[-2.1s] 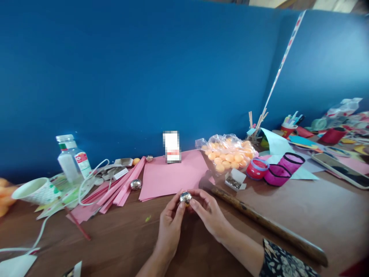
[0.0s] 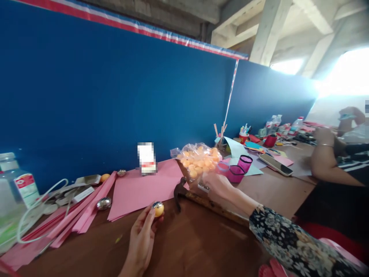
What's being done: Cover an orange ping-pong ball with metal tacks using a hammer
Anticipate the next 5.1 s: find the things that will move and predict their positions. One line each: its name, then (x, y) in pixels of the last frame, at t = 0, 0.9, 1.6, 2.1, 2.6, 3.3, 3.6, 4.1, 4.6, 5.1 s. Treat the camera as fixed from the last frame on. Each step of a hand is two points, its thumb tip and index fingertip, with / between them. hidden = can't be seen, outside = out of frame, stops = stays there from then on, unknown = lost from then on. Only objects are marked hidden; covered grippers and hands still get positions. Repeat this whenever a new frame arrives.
right hand: (209, 185)/(209, 188) (205, 183)/(204, 186) (207, 187)/(203, 189) (208, 195)/(205, 197) unknown

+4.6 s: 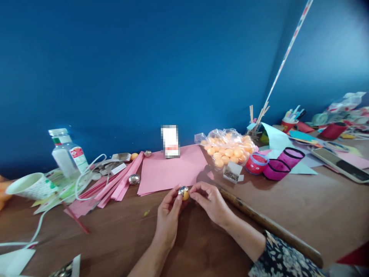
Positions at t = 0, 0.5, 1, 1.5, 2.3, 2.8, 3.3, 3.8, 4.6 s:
left hand: (181, 196)/(179, 184) (183, 198)/(181, 186) stops

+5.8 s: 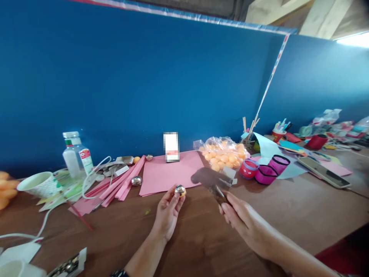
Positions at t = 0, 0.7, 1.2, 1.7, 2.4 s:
claw hammer with wooden handle: (226, 204) (217, 203) (217, 204) (213, 208) (215, 207)
right hand: (224, 208)/(217, 201) (216, 205)/(214, 217) (217, 206)/(215, 218) (216, 208)/(215, 221) (217, 207)/(216, 220)

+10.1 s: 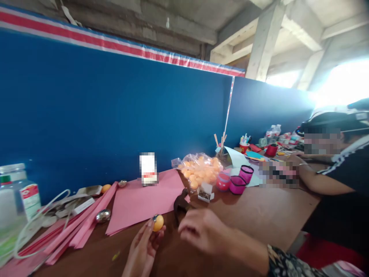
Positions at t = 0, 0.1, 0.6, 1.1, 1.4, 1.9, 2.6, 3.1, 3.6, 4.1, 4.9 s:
left hand: (155, 224)/(154, 217) (155, 224)/(154, 217) (155, 224)/(154, 216) (155, 224)/(154, 216) (155, 223)/(155, 217) (153, 223)/(155, 213) (162, 226)/(163, 220) (163, 227)/(163, 215) (152, 222)/(152, 211) (153, 223)/(152, 211) (155, 224)/(155, 211)

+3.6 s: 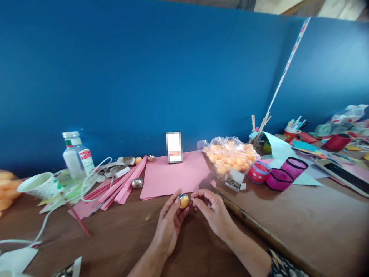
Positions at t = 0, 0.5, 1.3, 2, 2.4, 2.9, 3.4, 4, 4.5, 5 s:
right hand: (195, 200)/(192, 198) (193, 201)/(192, 202) (192, 203)/(192, 205) (193, 202)/(193, 206) (193, 203)/(193, 206) (193, 204)/(193, 207) (192, 203)/(193, 205) stops

